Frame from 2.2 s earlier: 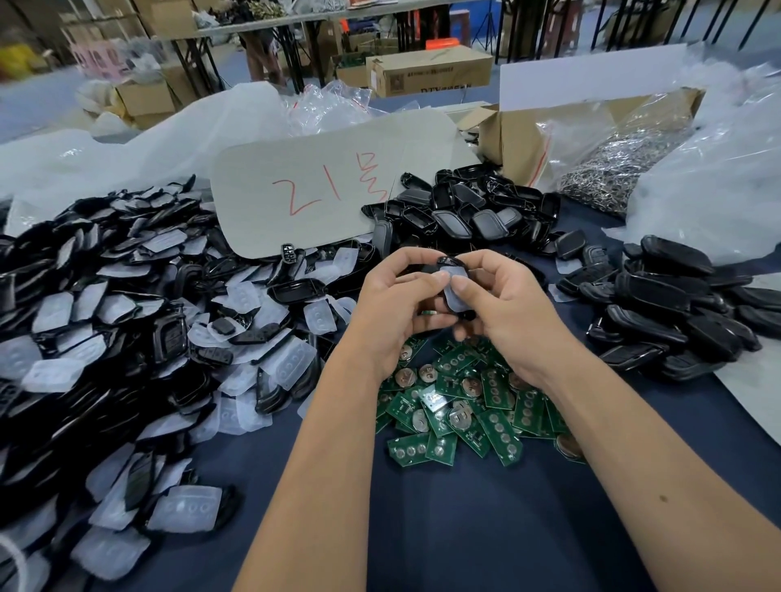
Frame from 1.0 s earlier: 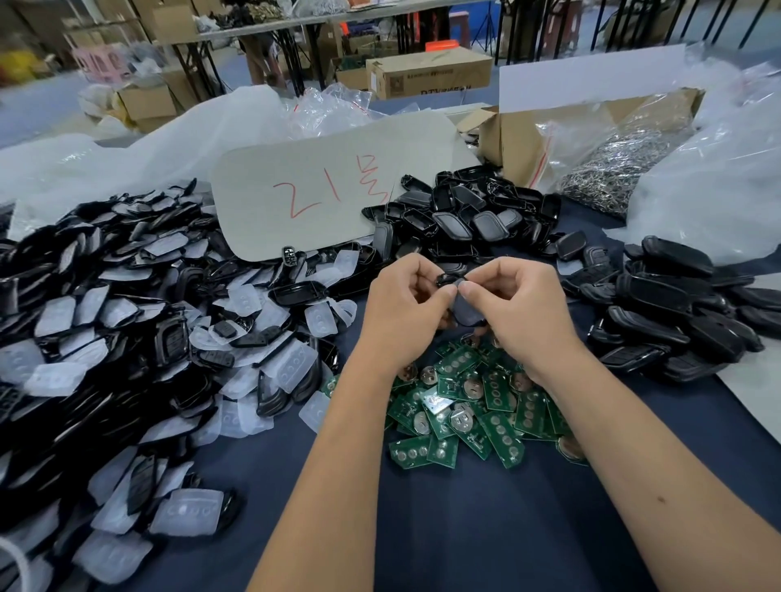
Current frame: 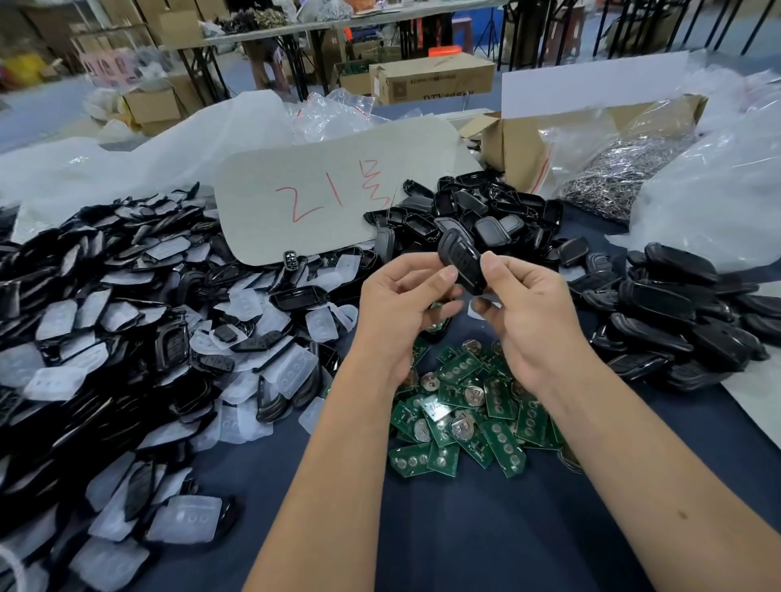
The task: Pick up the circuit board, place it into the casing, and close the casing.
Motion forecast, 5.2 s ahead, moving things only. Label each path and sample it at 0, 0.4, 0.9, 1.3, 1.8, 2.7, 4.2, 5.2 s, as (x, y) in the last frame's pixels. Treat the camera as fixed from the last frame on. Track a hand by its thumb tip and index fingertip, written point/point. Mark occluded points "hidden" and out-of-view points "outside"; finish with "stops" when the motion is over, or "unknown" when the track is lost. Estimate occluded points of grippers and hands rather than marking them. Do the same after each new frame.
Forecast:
black casing half with grey button pad: (463, 260) (464, 278) (457, 284) (472, 293) (458, 296) (430, 289) (453, 273) (477, 278)
black casing half with green circuit board: (437, 317) (435, 319) (435, 317) hidden hidden (434, 317) hidden (430, 293)
left hand: (453, 277)/(452, 268) (437, 288)/(449, 279) (440, 288)/(444, 279) (456, 292)/(465, 281) (443, 296)/(455, 284) (413, 271)/(427, 281) (452, 279)/(451, 280) (433, 289)/(423, 293)
right hand: (483, 259)/(461, 266) (467, 287)/(461, 270) (483, 279)/(472, 247) (468, 282)/(469, 274) (470, 285)/(458, 279) (447, 298)/(441, 281) (452, 306)/(462, 258) (484, 281)/(479, 242)

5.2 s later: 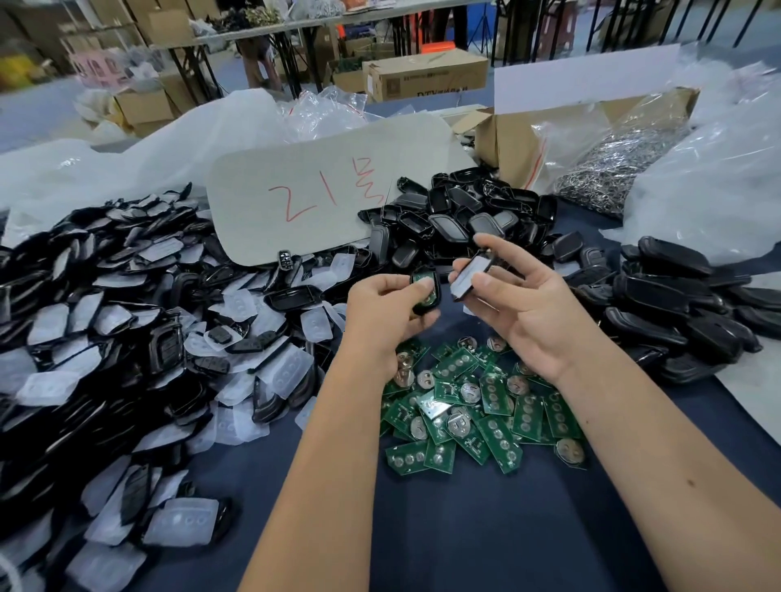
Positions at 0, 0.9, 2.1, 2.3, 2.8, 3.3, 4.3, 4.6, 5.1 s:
black casing half with grey button pad: (471, 275) (459, 287) (465, 282) (460, 286) (459, 286) (461, 285) (441, 285) (437, 287) (532, 267)
black casing half with green circuit board: (425, 290) (425, 286) (455, 289) (457, 291) (458, 291) (460, 290) (441, 293) (437, 294) (532, 272)
left hand: (428, 287)/(418, 290) (430, 292)/(412, 289) (454, 304)/(455, 289) (448, 304)/(445, 289) (450, 300)/(445, 289) (446, 303)/(440, 291) (466, 315)/(440, 296) (458, 311)/(437, 289) (518, 275)/(491, 264)
right hand: (478, 277)/(473, 238) (462, 290)/(458, 261) (457, 277)/(471, 262) (469, 279)/(458, 257) (477, 282)/(464, 274) (464, 295)/(461, 277) (462, 278)/(479, 300) (457, 283)/(468, 296) (548, 246)/(538, 258)

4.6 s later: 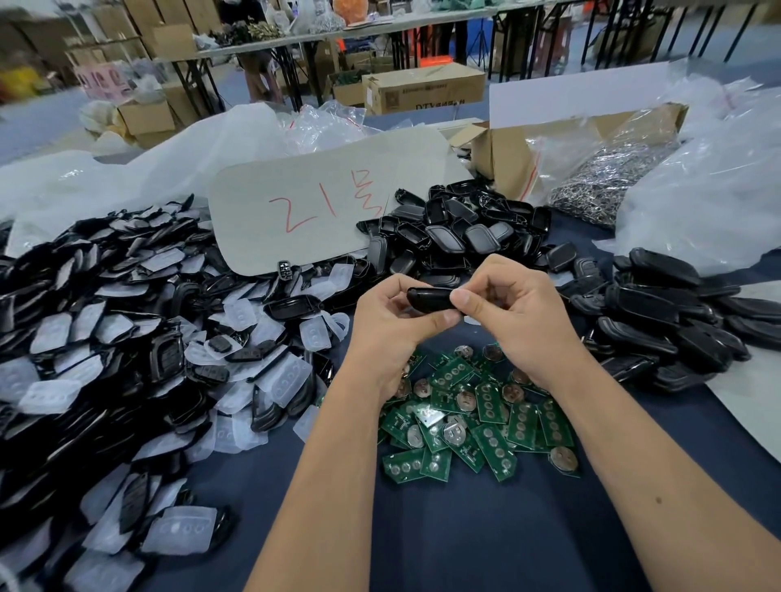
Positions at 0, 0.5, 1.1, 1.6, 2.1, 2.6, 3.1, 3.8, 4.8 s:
black casing half with grey button pad: (433, 298) (525, 278) (664, 261) stops
black casing half with green circuit board: (433, 304) (525, 283) (663, 266) stops
black key fob casing shell: hidden hidden (445, 282) (445, 282) (425, 287) (405, 292) (330, 293) (407, 296) (428, 314)
green circuit board: hidden hidden hidden hidden hidden hidden (391, 372) (435, 315) (432, 310)
left hand: (454, 320)/(434, 299) (513, 286)/(486, 275) (621, 255)/(609, 286) (550, 256)/(542, 288) (395, 294)/(408, 298) (397, 282)/(403, 284) (323, 297)/(326, 288) (392, 303)/(394, 290) (404, 322)/(424, 299)
right hand: (453, 294)/(463, 306) (541, 257)/(532, 269) (687, 252)/(661, 270) (619, 230)/(593, 229) (423, 291)/(432, 276) (411, 266)/(426, 300) (377, 388)/(383, 362) (448, 303)/(441, 304) (434, 303)/(438, 297)

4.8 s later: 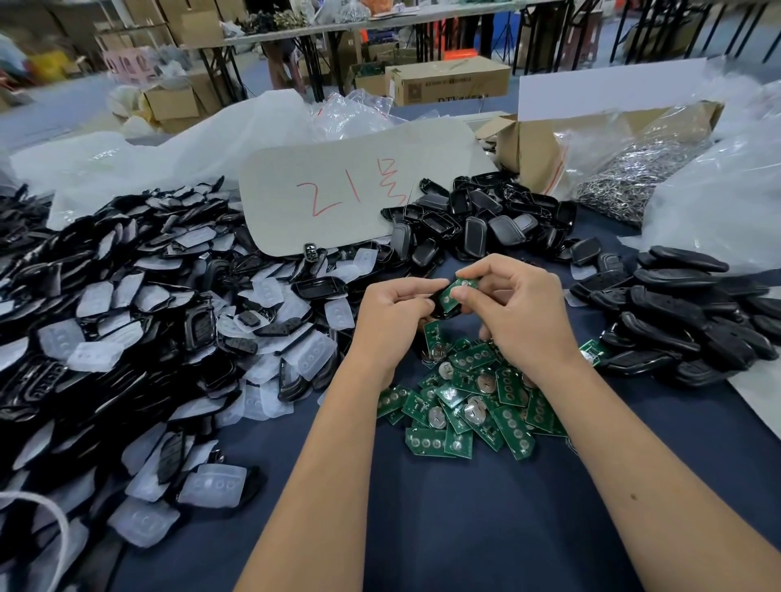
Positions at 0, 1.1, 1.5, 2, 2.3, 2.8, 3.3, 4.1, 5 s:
black key fob casing shell: (451, 299) (447, 295) (443, 293) (370, 272) (245, 299) (222, 307) (247, 307) (455, 309) (453, 311)
green circuit board: (455, 295) (449, 295) (443, 297) (373, 274) (246, 301) (223, 309) (246, 308) (454, 308) (453, 308)
black casing half with grey button pad: (144, 520) (144, 520) (144, 520) (144, 520) (145, 519) (145, 518) (232, 430) (465, 267) (460, 264)
left hand: (426, 306)/(448, 285) (432, 295)/(438, 281) (434, 297)/(442, 282) (371, 270)/(370, 273) (247, 286)/(244, 274) (227, 295)/(219, 283) (245, 305)/(243, 296) (450, 271)/(450, 263) (451, 270)/(449, 274)
right hand: (458, 288)/(462, 283) (449, 288)/(460, 291) (449, 288)/(461, 282) (395, 277)/(411, 276) (211, 540)/(218, 468) (96, 587)/(158, 516) (234, 433)/(247, 447) (474, 274)/(470, 276) (469, 284)/(477, 248)

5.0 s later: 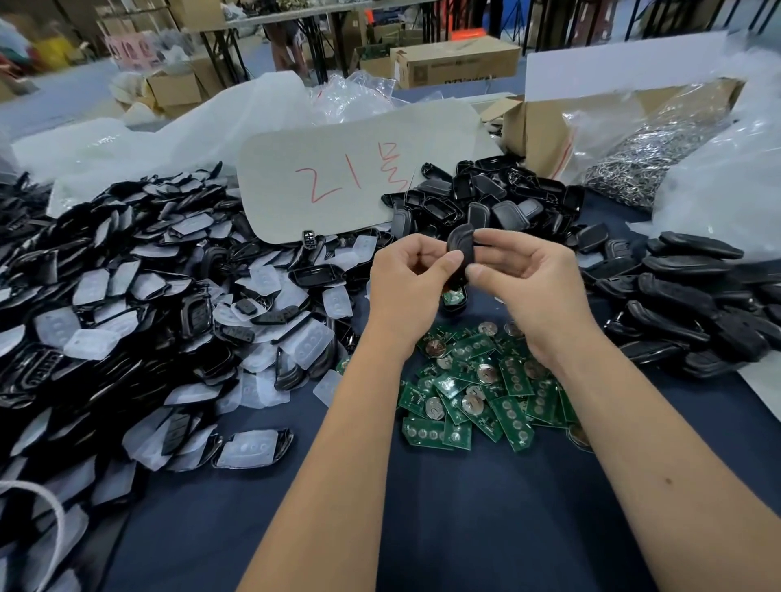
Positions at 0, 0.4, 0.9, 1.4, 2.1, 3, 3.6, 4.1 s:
black key fob casing shell: (453, 299) (455, 293) (447, 274) (446, 271) (444, 271) (477, 280) (469, 286) (462, 286)
green circuit board: (453, 297) (455, 292) (445, 273) (446, 271) (444, 271) hidden hidden hidden
black casing half with grey button pad: (460, 251) (477, 232) (498, 252) (479, 266) (479, 269) (481, 269) (469, 281) (462, 281)
left hand: (451, 257)/(449, 262) (459, 236)/(463, 263) (451, 274)/(440, 255) (441, 268)/(434, 253) (440, 267)/(432, 253) (488, 299)/(480, 275) (451, 288)/(459, 283) (433, 257)/(453, 273)
right hand: (469, 272)/(479, 235) (463, 268)/(483, 231) (505, 245)/(501, 221) (490, 256)/(483, 228) (487, 262)/(484, 234) (470, 265)/(492, 240) (463, 305)/(459, 252) (464, 298)/(468, 265)

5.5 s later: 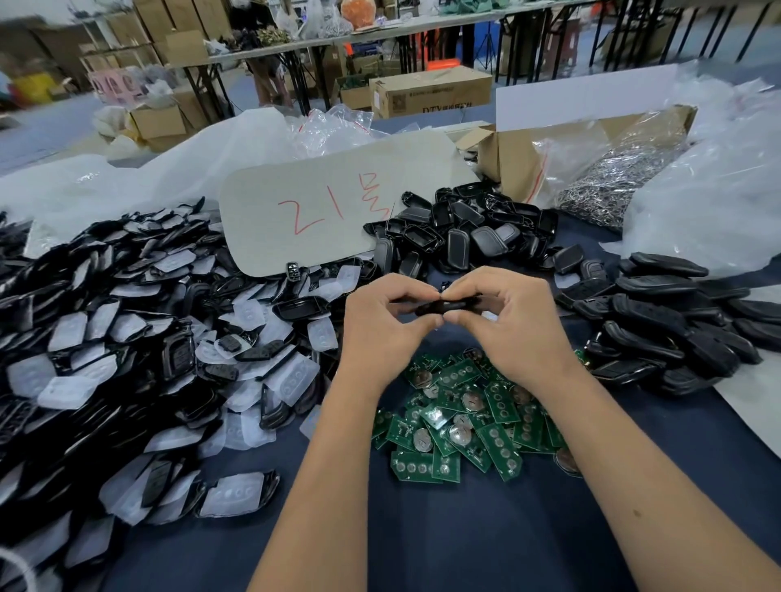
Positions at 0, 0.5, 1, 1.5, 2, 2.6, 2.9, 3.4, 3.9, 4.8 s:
black key fob casing shell: (447, 308) (432, 295) (437, 306) (430, 299) (452, 279) (664, 263) stops
black casing half with grey button pad: (447, 304) (432, 290) (437, 301) (430, 294) (452, 274) (665, 257) stops
black key fob casing shell: hidden hidden hidden hidden hidden (473, 293) (473, 293) (430, 300) (283, 297) (420, 309)
green circuit board: hidden hidden hidden hidden (332, 404) (332, 404) (332, 404) (335, 399) (338, 395) (456, 303)
left hand: (439, 320)/(437, 298) (441, 311)/(425, 297) (447, 322)/(439, 303) (445, 317)/(428, 298) (442, 292)/(427, 270) (663, 293)/(632, 293) (603, 273)/(593, 280) (426, 308)/(427, 299) (292, 293)/(283, 281) (402, 311)/(418, 297)
right hand: (447, 318)/(446, 301) (456, 288)/(449, 285) (459, 287)/(467, 314) (454, 292)/(453, 296) (476, 276)/(475, 287) (683, 264)/(681, 270) (646, 242)/(640, 246) (434, 304)/(441, 310) (331, 426)/(347, 387) (448, 294)/(464, 297)

